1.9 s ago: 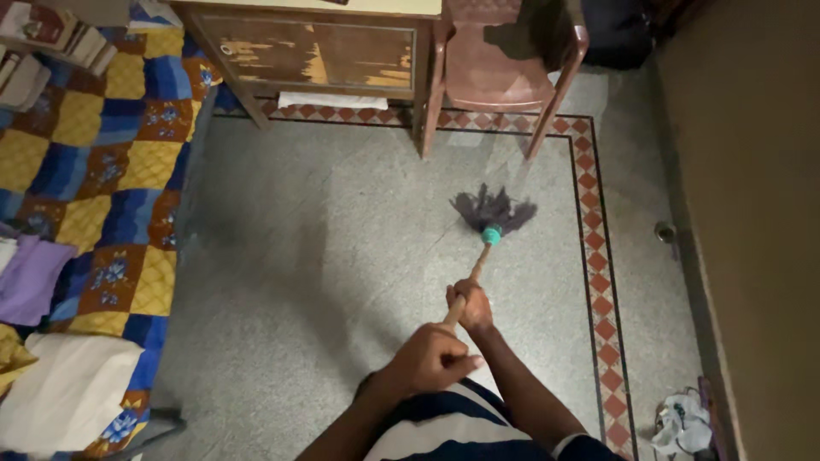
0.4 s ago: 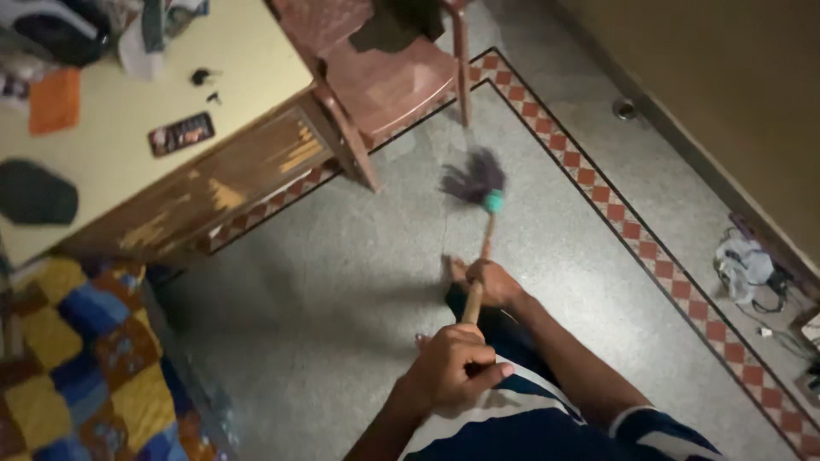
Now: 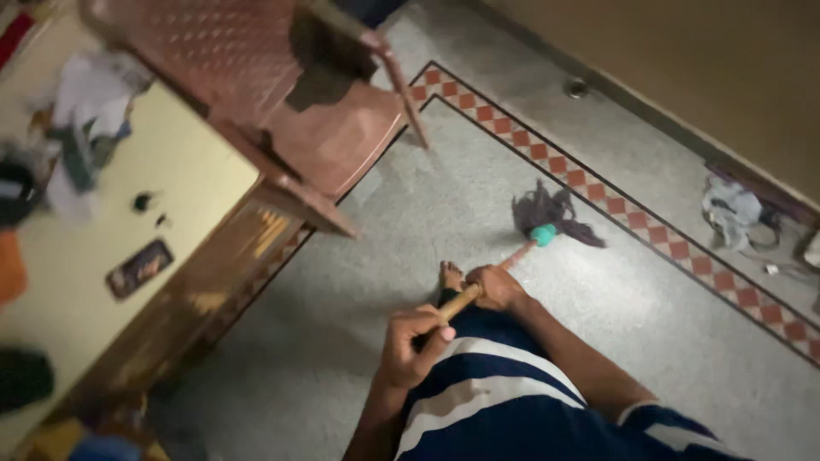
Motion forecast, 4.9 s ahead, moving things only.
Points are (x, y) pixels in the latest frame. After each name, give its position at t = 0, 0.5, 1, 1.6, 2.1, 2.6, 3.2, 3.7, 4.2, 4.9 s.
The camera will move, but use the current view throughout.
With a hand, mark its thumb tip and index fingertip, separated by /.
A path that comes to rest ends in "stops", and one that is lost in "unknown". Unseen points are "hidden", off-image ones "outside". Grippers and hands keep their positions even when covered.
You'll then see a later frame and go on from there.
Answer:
string mop with wooden handle and teal collar: (519, 255) (498, 127) (495, 139) (453, 174) (581, 83) (628, 101) (570, 174) (720, 163) (770, 223) (782, 320)
left hand: (452, 330)/(444, 337) (489, 227)/(463, 231) (398, 77)/(383, 82) (447, 41)/(433, 51) outside (505, 34)/(516, 24) (581, 40)/(582, 33) (627, 65)/(633, 56) (690, 156)/(692, 140) outside
right hand: (474, 297)/(469, 286) (455, 192)/(467, 196) (433, 167)/(437, 172) (428, 164)/(429, 171) (513, 97)/(510, 108) (555, 108)/(549, 122) (546, 166)/(537, 174) (634, 146)/(621, 159) (670, 201)/(660, 210) (703, 275)/(699, 274)

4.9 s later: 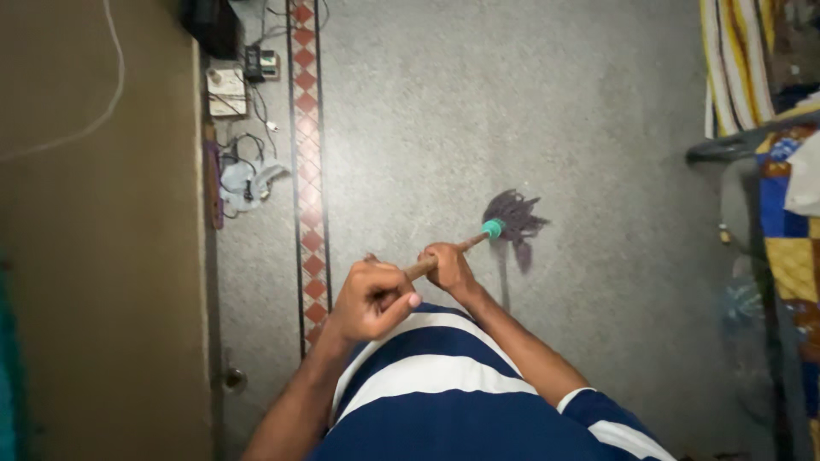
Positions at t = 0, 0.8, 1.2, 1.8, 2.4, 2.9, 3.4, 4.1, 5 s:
string mop with wooden handle and teal collar: (474, 241) (327, 143) (442, 67) (491, 20) outside outside outside outside outside
left hand: (418, 295)/(405, 304) (424, 258)/(406, 257) (504, 135)/(487, 138) (508, 55)/(497, 61) outside outside outside outside outside
right hand: (424, 260)/(425, 262) (333, 218)/(348, 214) (414, 138)/(428, 143) (438, 100)/(452, 107) (361, 68)/(375, 68) (431, 31)/(443, 35) outside outside outside

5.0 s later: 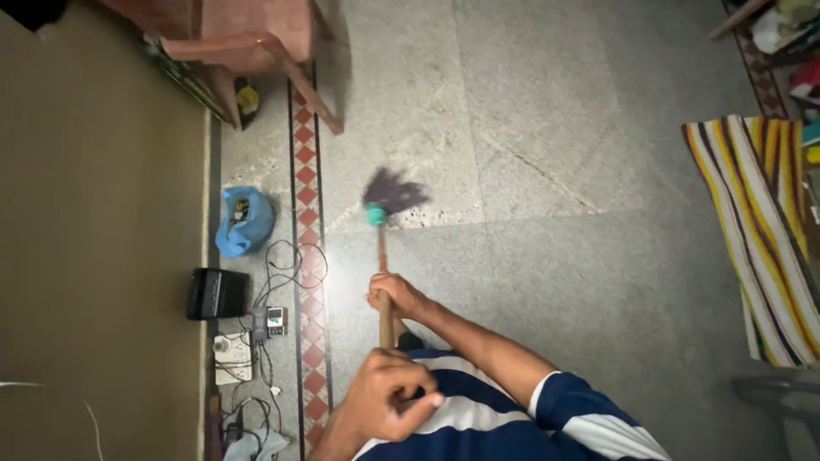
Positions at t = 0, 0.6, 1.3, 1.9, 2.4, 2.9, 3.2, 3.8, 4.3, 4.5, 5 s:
string mop with wooden handle and teal collar: (382, 248) (371, 207) (491, 127) (394, 73) (417, 11) outside outside outside outside outside outside
left hand: (437, 398)/(424, 397) (437, 333)/(423, 334) (460, 168)/(451, 172) (480, 126)/(466, 133) (437, 17)/(428, 22) outside outside outside outside outside outside
right hand: (368, 297)/(381, 297) (369, 266)/(383, 267) (441, 176)/(453, 186) (387, 153)/(404, 149) (400, 90)/(416, 92) (410, 64)/(421, 75) (381, 18)/(397, 24) outside outside outside outside

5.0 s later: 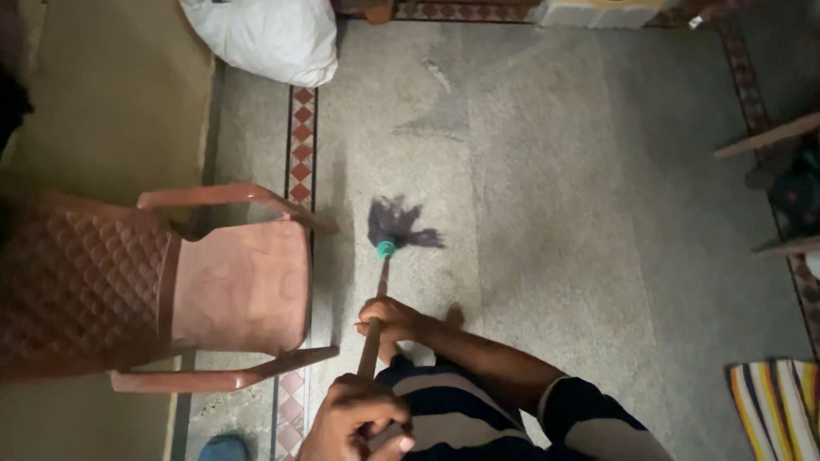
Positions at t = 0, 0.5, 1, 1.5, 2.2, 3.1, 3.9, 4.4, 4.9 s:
string mop with wooden handle and teal collar: (383, 277) (412, 212) (518, 183) (500, 180) (331, 125) (480, 55) outside outside outside
left hand: (408, 441)/(398, 430) (485, 290)/(480, 300) (497, 220)/(483, 238) (462, 200)/(446, 213) (402, 193)/(392, 199) (474, 52)/(466, 61) outside/(458, 2) outside outside
right hand: (358, 330)/(375, 328) (397, 271)/(409, 268) (464, 237)/(475, 238) (450, 240)/(452, 237) (333, 199)/(342, 198) (440, 129)/(446, 133) (398, 78)/(407, 82) (431, 72)/(443, 78) (380, 33)/(393, 35)

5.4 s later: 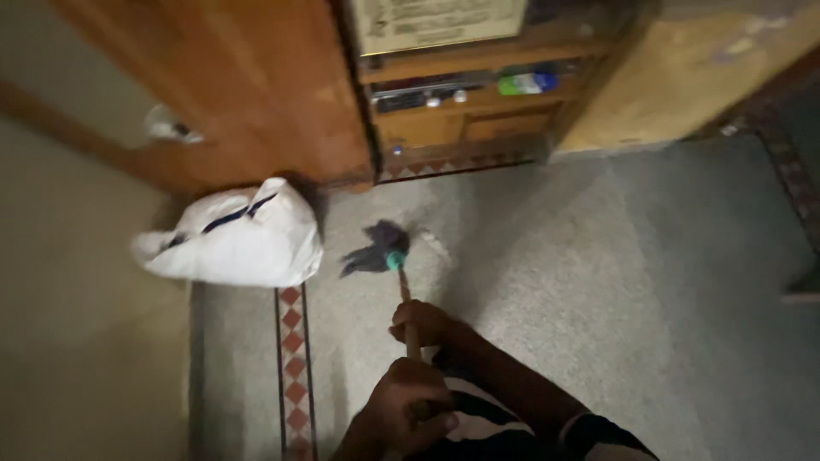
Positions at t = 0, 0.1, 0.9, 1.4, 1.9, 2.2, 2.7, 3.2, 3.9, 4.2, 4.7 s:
string mop with wooden handle and teal collar: (404, 284) (435, 265) (487, 205) (486, 143) (616, 115) (736, 105) outside (702, 164) (755, 89) outside outside
left hand: (452, 422)/(438, 416) (469, 399)/(453, 393) (478, 306)/(466, 304) (495, 201)/(477, 201) (644, 120)/(611, 115) (742, 72)/(713, 62) outside outside/(810, 10) outside outside outside
right hand: (394, 336)/(406, 334) (418, 318)/(428, 319) (438, 258)/(447, 264) (449, 203)/(454, 205) (546, 163)/(547, 164) (631, 137)/(632, 134) (769, 192)/(757, 201) (644, 163)/(633, 162) (697, 81)/(673, 91) (729, 93)/(715, 99) (747, 90)/(740, 98)

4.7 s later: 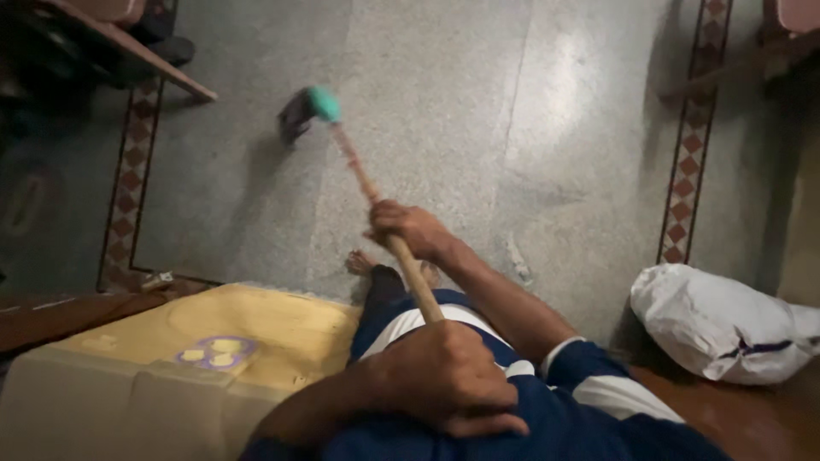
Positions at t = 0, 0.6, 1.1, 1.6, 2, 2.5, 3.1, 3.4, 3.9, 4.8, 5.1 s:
string mop with wooden handle and teal collar: (355, 164) (515, 197) (375, 132) (324, 113) (481, 69) (502, 38) outside outside outside outside outside
left hand: (518, 435)/(474, 405) (490, 283)/(475, 278) (422, 304)/(404, 294) (425, 257)/(405, 250) (492, 178)/(470, 179) (496, 96)/(481, 102) (438, 26)/(421, 41) outside/(398, 13) outside outside outside
right hand: (371, 240)/(379, 236) (474, 216)/(481, 217) (371, 194)/(377, 196) (341, 184)/(347, 181) (451, 141)/(459, 146) (454, 120)/(463, 123) (349, 69)/(356, 69) (377, 35)/(386, 36) (441, 63)/(446, 69) outside outside

